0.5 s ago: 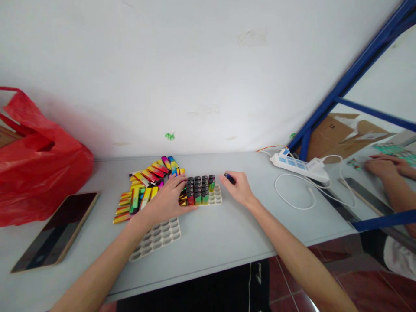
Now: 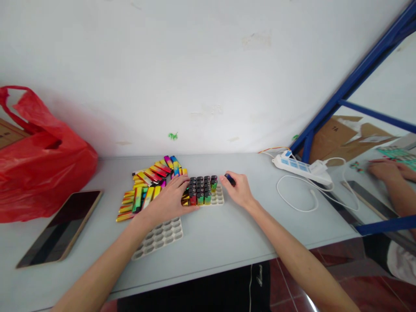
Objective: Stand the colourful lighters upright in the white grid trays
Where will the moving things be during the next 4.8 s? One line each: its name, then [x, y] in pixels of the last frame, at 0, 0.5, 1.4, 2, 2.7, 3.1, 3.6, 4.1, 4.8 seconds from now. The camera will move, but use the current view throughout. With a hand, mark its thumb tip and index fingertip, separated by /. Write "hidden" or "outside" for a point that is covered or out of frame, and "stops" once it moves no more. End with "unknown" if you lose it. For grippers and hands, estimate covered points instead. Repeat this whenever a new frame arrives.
white grid tray with upright lighters: [205, 192] [205, 192] [206, 193] [206, 192] [205, 192] [205, 192] [206, 191] [205, 193] [213, 206]
empty white grid tray: [158, 237] [158, 237] [158, 237] [158, 237] [194, 177] [206, 156] [207, 164] stops
blue and gold lighter: [231, 179] [229, 175] [217, 188] [215, 189] hidden hidden hidden hidden hidden
left hand: [199, 208]/[193, 184] [199, 208]/[193, 184] [195, 212]/[193, 180] [141, 277]/[156, 252] unknown
right hand: [220, 177]/[230, 187] [221, 176]/[221, 177] [215, 190]/[217, 191] [213, 193]/[221, 195] [209, 210]/[213, 185] [211, 209]/[217, 186] [210, 207]/[217, 188] [211, 207]/[216, 191] [222, 223]/[222, 203]

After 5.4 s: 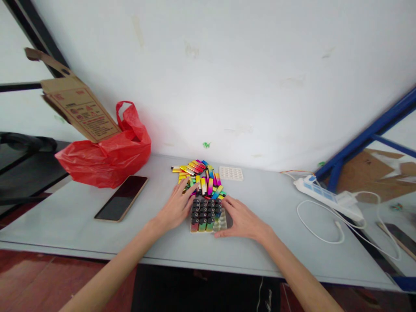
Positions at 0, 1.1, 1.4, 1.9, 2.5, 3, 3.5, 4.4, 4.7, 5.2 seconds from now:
white grid tray with upright lighters: [208, 216] [213, 207] [212, 207] [212, 207] [211, 206] [211, 206] [212, 206] [213, 207] [212, 212] [211, 211]
blue and gold lighter: [217, 192] [238, 176] [240, 174] [244, 180] [245, 183] [245, 183] [245, 187] [232, 198] stops
left hand: [193, 196]/[199, 183] [206, 220]/[196, 207] [206, 219]/[195, 208] [206, 219]/[193, 209] [206, 218]/[193, 209] [206, 218]/[193, 209] [206, 219]/[194, 208] [206, 219]/[198, 205] [204, 225]/[196, 210] [204, 224]/[196, 210]
right hand: [216, 240]/[217, 208] [237, 178]/[236, 175] [238, 178]/[237, 174] [239, 174]/[238, 186] [236, 179]/[240, 190] [235, 179]/[239, 189] [237, 192]/[236, 193] [226, 203]/[237, 207] [224, 191]/[222, 186] [222, 194]/[221, 188]

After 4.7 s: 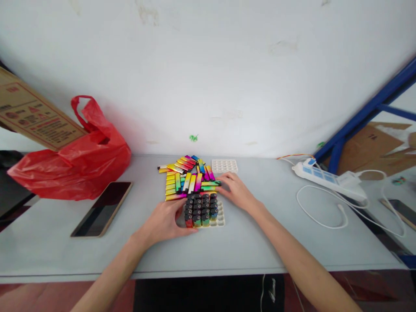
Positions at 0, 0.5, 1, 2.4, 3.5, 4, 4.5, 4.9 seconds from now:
white grid tray with upright lighters: [204, 211] [204, 211] [203, 203] stops
green and gold lighter: [209, 188] [211, 188] [225, 173] [232, 184] [231, 212] [216, 208] [213, 205] [211, 211]
left hand: [196, 228]/[187, 213] [196, 226]/[186, 213] [198, 218]/[183, 210] [198, 218]/[184, 208] [199, 218]/[185, 207] [199, 218]/[186, 206] [197, 219]/[187, 203] [198, 217]/[188, 201]
right hand: [216, 187]/[213, 182] [215, 191]/[214, 184] [227, 171]/[229, 173] [221, 180]/[233, 193] [221, 205]/[220, 205] [215, 215]/[215, 216] [213, 215]/[221, 215] [217, 182]/[217, 180]

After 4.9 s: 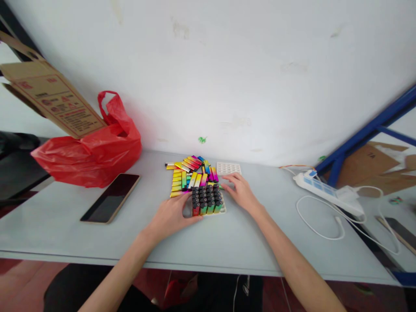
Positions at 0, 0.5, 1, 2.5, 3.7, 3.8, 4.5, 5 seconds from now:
green and gold lighter: [220, 186] [224, 181] [240, 179] [233, 186] [222, 196] stops
magenta and gold lighter: hidden [216, 174] [216, 174] [216, 174] [215, 174] [219, 178] [243, 177] [241, 181]
left hand: [201, 215]/[192, 198] [201, 214]/[191, 199] [199, 218]/[191, 203] [204, 183]/[201, 195] [199, 181]/[199, 191] [199, 181]/[199, 190] [204, 188]/[201, 193] [204, 186]/[201, 192]
right hand: [222, 183]/[222, 181] [225, 184]/[227, 180] [238, 170]/[234, 176] [232, 179]/[226, 186] [218, 184]/[212, 181] [220, 185]/[217, 184] [237, 177]/[239, 172] [239, 173]/[233, 179]

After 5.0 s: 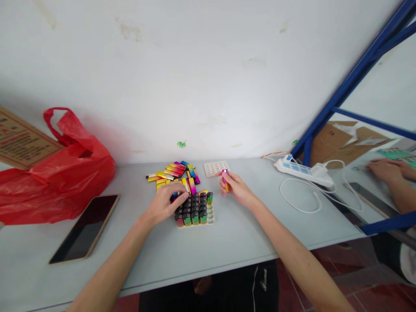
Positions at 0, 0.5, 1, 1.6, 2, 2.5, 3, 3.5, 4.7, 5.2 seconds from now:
magenta and gold lighter: [226, 179] [223, 186] [226, 185] [224, 183] [219, 200] [211, 202] stops
blue and gold lighter: hidden hidden hidden hidden hidden [191, 173] [191, 173] [194, 175] [227, 179] [228, 187]
right hand: [222, 173]/[219, 179] [220, 176]/[227, 192] [222, 175]/[228, 191] [222, 174]/[215, 184] [216, 196]/[219, 195] [209, 208]/[217, 206] [200, 178]/[192, 175] [204, 179]/[192, 181] [221, 175]/[225, 186] [220, 184]/[228, 194]

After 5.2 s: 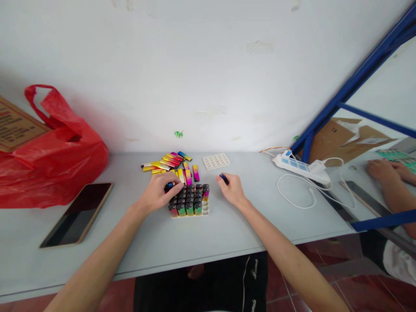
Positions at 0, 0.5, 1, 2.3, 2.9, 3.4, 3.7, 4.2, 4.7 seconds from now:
blue and gold lighter: [224, 179] [224, 180] [222, 183] [206, 197] stops
magenta and gold lighter: [196, 173] [196, 173] [196, 173] [196, 173] [205, 179] [221, 165] [216, 177] [218, 181] [217, 181]
left hand: [183, 183]/[181, 189] [182, 183]/[179, 189] [181, 181]/[178, 189] [181, 180]/[175, 190] [180, 179]/[176, 192] [179, 178]/[177, 191] [177, 177]/[176, 189] [181, 178]/[179, 189] [182, 179]/[180, 190]
right hand: [216, 176]/[225, 186] [216, 177]/[224, 188] [215, 183]/[213, 182] [211, 193]/[219, 198] [207, 182]/[200, 180] [214, 167]/[218, 164] [216, 164]/[214, 179] [216, 172]/[219, 187] [216, 173]/[218, 189]

